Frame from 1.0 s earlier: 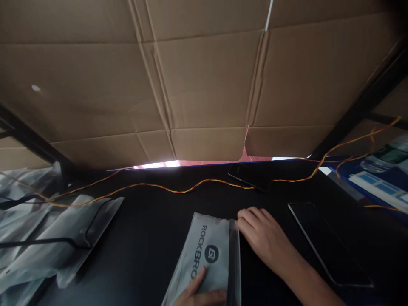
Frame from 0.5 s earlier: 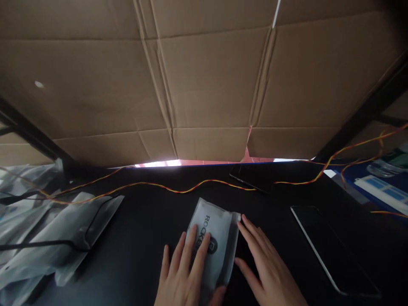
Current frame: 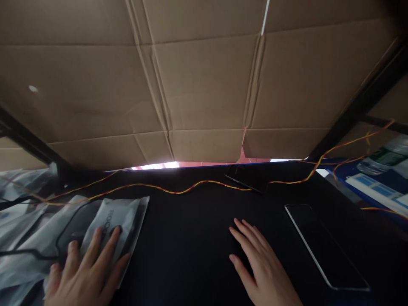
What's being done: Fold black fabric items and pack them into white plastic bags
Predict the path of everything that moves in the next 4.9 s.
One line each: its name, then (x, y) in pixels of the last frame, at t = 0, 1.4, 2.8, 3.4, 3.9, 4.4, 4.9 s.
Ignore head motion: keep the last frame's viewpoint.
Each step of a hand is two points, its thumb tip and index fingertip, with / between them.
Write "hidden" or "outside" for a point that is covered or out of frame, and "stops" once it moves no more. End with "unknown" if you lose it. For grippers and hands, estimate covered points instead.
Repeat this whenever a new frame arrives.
frosted white ROCKBROS plastic bag: hidden (131, 230) (199, 260) (194, 263) (194, 260) (193, 256) (198, 255)
right hand: (234, 254)/(230, 229) (219, 257)/(217, 227) (223, 226)/(223, 237) (222, 229)/(221, 243) (212, 255)/(210, 267) unknown

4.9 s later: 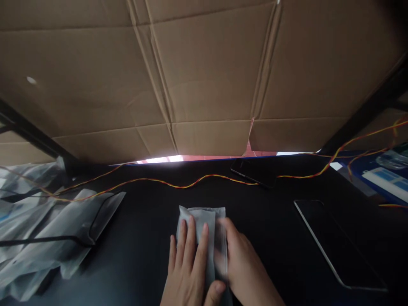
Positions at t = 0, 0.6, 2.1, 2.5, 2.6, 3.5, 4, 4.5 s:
frosted white ROCKBROS plastic bag: (204, 251) (127, 232) (125, 237) stops
black fabric item: hidden (244, 234) (226, 255) (222, 237) (218, 239) (223, 243) (221, 244) (226, 247)
left hand: (214, 270)/(205, 230) (142, 240)/(147, 220) unknown
right hand: (215, 247)/(210, 230) (237, 245)/(238, 224) (261, 245)/(252, 235) (254, 201)/(248, 189) (248, 222)/(240, 210) (231, 266)/(232, 217) (247, 210)/(242, 193) (280, 213)/(275, 216)

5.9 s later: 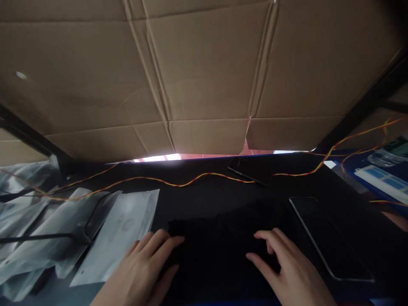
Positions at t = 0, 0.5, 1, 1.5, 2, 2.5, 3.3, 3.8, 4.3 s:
black fabric item: (220, 253) (228, 250) (210, 242) (207, 246) (208, 247) (217, 239) (210, 243) (225, 241) (216, 239)
left hand: (176, 256)/(187, 240) (206, 256)/(219, 232) (203, 253)/(217, 230) (184, 245)/(191, 218) (194, 250)/(202, 222) (204, 244)/(213, 218) (185, 240)/(193, 212) (199, 247)/(215, 221) (182, 240)/(182, 209)
right hand: (256, 249)/(258, 240) (283, 231)/(289, 230) (229, 250)/(218, 246) (230, 253)/(218, 229) (213, 230)/(212, 207) (240, 224)/(248, 219) (216, 242)/(197, 224) (244, 229)/(244, 198) (232, 243)/(227, 214)

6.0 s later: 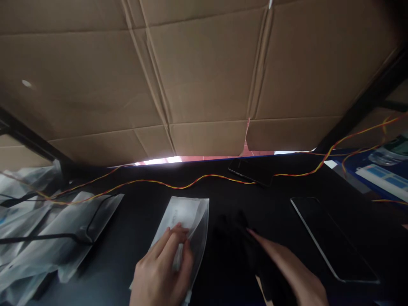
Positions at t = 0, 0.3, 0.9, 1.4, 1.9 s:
frosted white ROCKBROS plastic bag: (178, 242) (180, 240) (178, 245) (179, 246) (187, 249)
black fabric item: (245, 251) (215, 246) (201, 259) hidden hidden
left hand: (184, 243)/(191, 238) (187, 236)/(195, 236) (182, 253)/(193, 223) (184, 266)/(190, 225) (193, 269)/(193, 223)
right hand: (258, 270)/(253, 236) (215, 267)/(199, 247) (196, 293)/(177, 256) (178, 279)/(164, 236) (178, 265)/(178, 227)

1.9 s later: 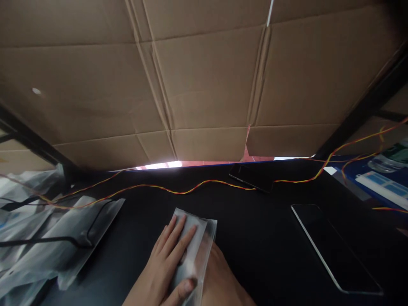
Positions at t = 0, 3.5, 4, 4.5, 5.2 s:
frosted white ROCKBROS plastic bag: (188, 255) (186, 233) (153, 229) (120, 225) hidden
right hand: (178, 271)/(178, 232) (231, 236)/(216, 220) (247, 240)/(237, 221) (236, 241)/(232, 217) (232, 248)/(222, 220)

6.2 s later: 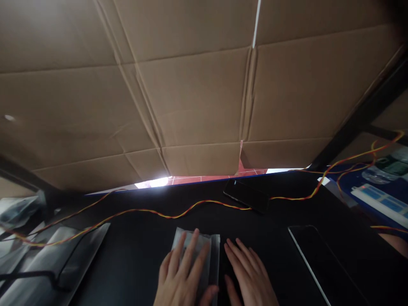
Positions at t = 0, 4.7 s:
frosted white ROCKBROS plastic bag: (194, 263) (110, 269)
right hand: (234, 269)/(223, 245) (248, 228)/(243, 224)

